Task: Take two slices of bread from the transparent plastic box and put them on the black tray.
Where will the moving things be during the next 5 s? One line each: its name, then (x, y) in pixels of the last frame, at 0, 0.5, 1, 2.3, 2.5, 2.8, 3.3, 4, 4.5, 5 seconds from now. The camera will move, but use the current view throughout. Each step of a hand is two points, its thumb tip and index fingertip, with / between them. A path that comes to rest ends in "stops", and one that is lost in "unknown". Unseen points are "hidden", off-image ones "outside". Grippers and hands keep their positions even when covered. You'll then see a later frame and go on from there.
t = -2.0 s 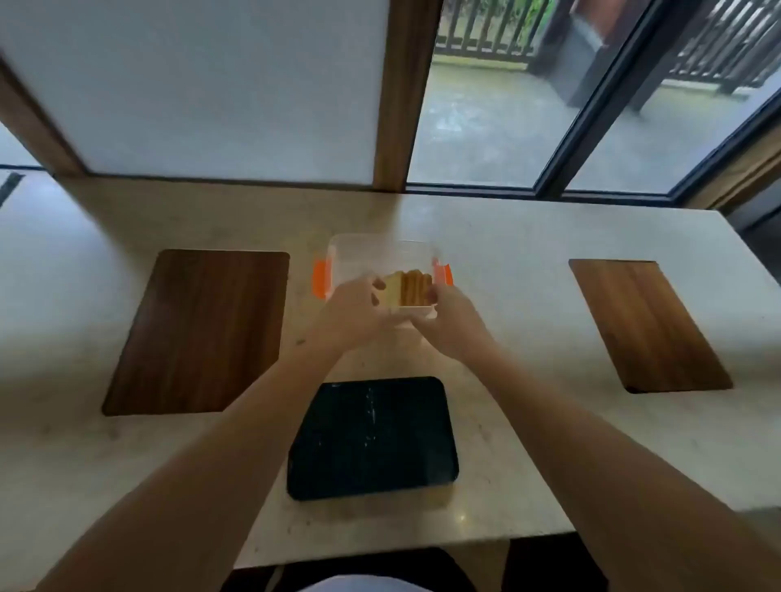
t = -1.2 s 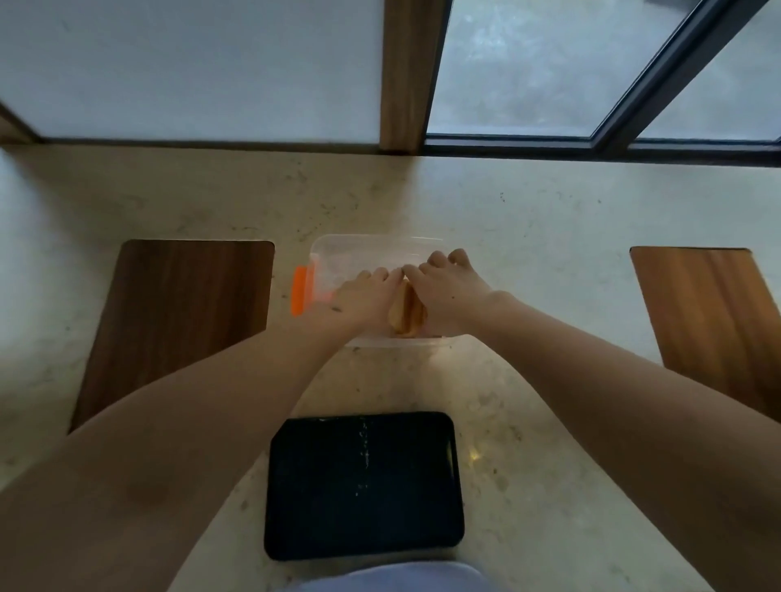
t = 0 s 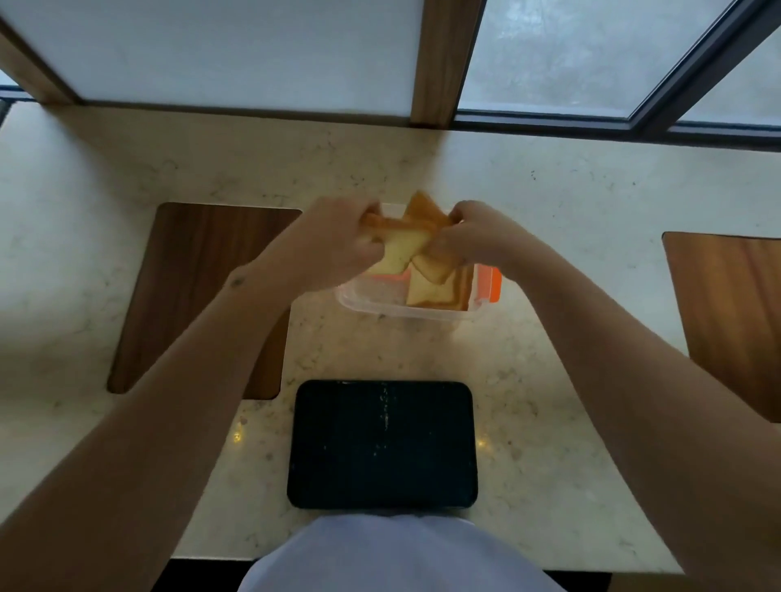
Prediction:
browned bread end slice: (430, 234) (412, 412) (332, 429) (328, 406) (328, 407) (329, 404) (325, 412) stops
pale bread slice: (393, 245) (334, 447) (256, 431) (260, 452) (263, 456) (269, 455) (330, 460) stops
left hand: (381, 244)/(383, 234) (321, 450)/(317, 433) (245, 431)/(235, 418) (250, 453)/(243, 443) (252, 460)/(246, 451) (257, 457)/(251, 449) (301, 464)/(299, 457) (293, 472)/(286, 466) (306, 492)/(294, 463) (301, 477)/(295, 439)
right hand: (436, 241)/(440, 235) (413, 433)/(408, 403) (326, 442)/(330, 440) (352, 432)/(360, 428) (356, 431)/(364, 424) (354, 426)/(362, 420) (346, 465)/(351, 452) (355, 464)/(361, 450) (355, 494)/(361, 478) (351, 472)/(359, 459)

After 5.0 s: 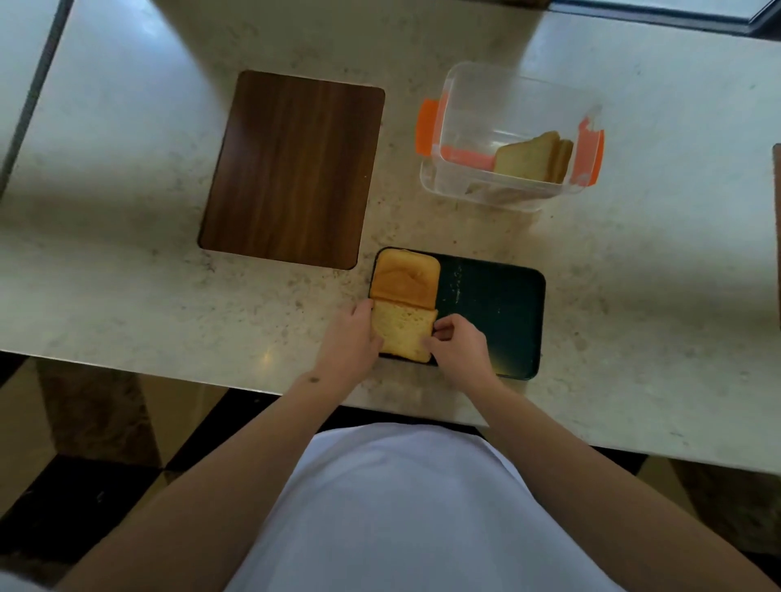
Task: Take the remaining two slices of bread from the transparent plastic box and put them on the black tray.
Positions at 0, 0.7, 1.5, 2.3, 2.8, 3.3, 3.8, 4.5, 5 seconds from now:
pale bread slice: (402, 331) (414, 333) (427, 332) stops
pale bread slice: (563, 161) (563, 161) hidden (564, 108) (536, 298) (515, 302) (512, 297) stops
pale bread slice: (526, 160) (526, 160) hidden (540, 98) (477, 285) (455, 288) (463, 304) (525, 341) (540, 345)
left hand: (379, 335)/(374, 304) (401, 330)/(413, 298) (516, 160)/(526, 152) (519, 106)/(513, 103) (449, 296)/(434, 280) (430, 299)/(414, 278) (434, 313)/(417, 292) (478, 339)/(467, 334) (477, 342)/(468, 333)
right hand: (424, 338)/(432, 328) (437, 341)/(434, 322) (554, 144)/(552, 129) (580, 100)/(590, 102) (543, 319)/(538, 316) (501, 313)/(491, 310) (505, 315)/(495, 319) (516, 352)/(516, 348) (532, 346)/(535, 343)

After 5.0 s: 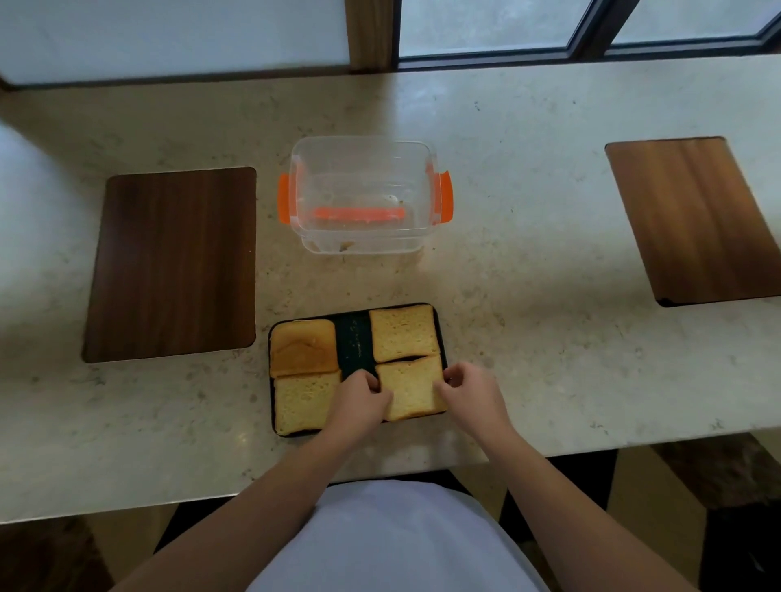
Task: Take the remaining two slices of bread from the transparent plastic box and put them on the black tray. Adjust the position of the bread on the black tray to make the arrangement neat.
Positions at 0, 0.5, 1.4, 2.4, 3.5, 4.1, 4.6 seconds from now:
browned bread end slice: (304, 348) (304, 348) (304, 348) (325, 342) (329, 339) (337, 338) (336, 340)
pale bread slice: (305, 404) (305, 404) (305, 404) (305, 404) (305, 404) (305, 404) (316, 392)
pale bread slice: (404, 333) (404, 333) (404, 332) (428, 332) stops
pale bread slice: (410, 388) (413, 386) (426, 382) stops
left hand: (387, 387)/(378, 380) (383, 394)/(375, 377) (301, 362)/(302, 351) (306, 365)/(319, 353) (319, 353)/(303, 340) (323, 352)/(307, 338) (305, 405)/(305, 399)
right hand: (439, 378)/(443, 373) (443, 384)/(451, 376) (427, 358)/(430, 337) (368, 354)/(373, 332) (361, 344)/(362, 330) (362, 343)/(373, 329) (354, 397)/(363, 379)

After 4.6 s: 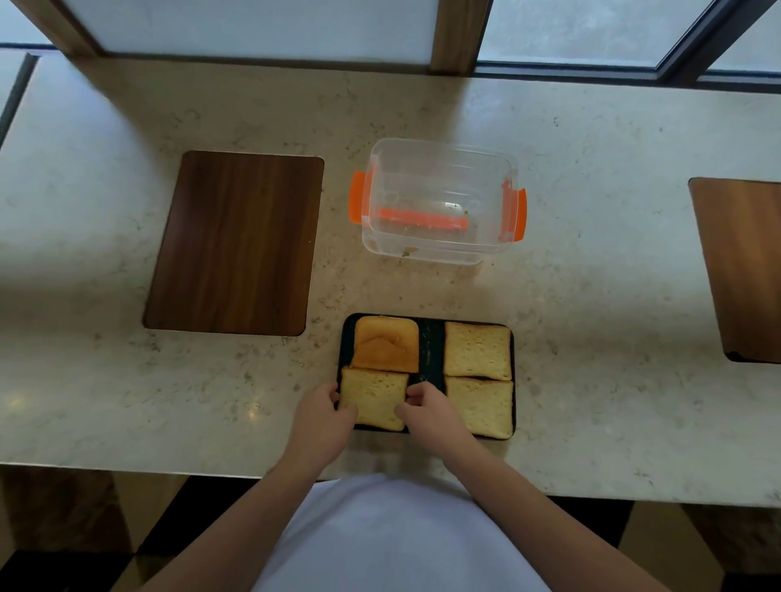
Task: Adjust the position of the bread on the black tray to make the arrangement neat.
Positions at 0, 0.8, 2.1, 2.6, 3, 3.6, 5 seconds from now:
pale bread slice: (373, 399) (376, 403) (397, 400) stops
left hand: (350, 405)/(353, 400) (369, 402)/(367, 404) (379, 367)/(370, 345) (460, 362)/(440, 334) (455, 361)/(436, 345) (456, 363)/(433, 338) (450, 406)/(440, 397)
right hand: (398, 404)/(406, 387) (398, 403)/(407, 387) (424, 369)/(434, 352) (490, 367)/(510, 352) (482, 361)/(496, 349) (484, 367)/(495, 352) (488, 409)/(494, 398)

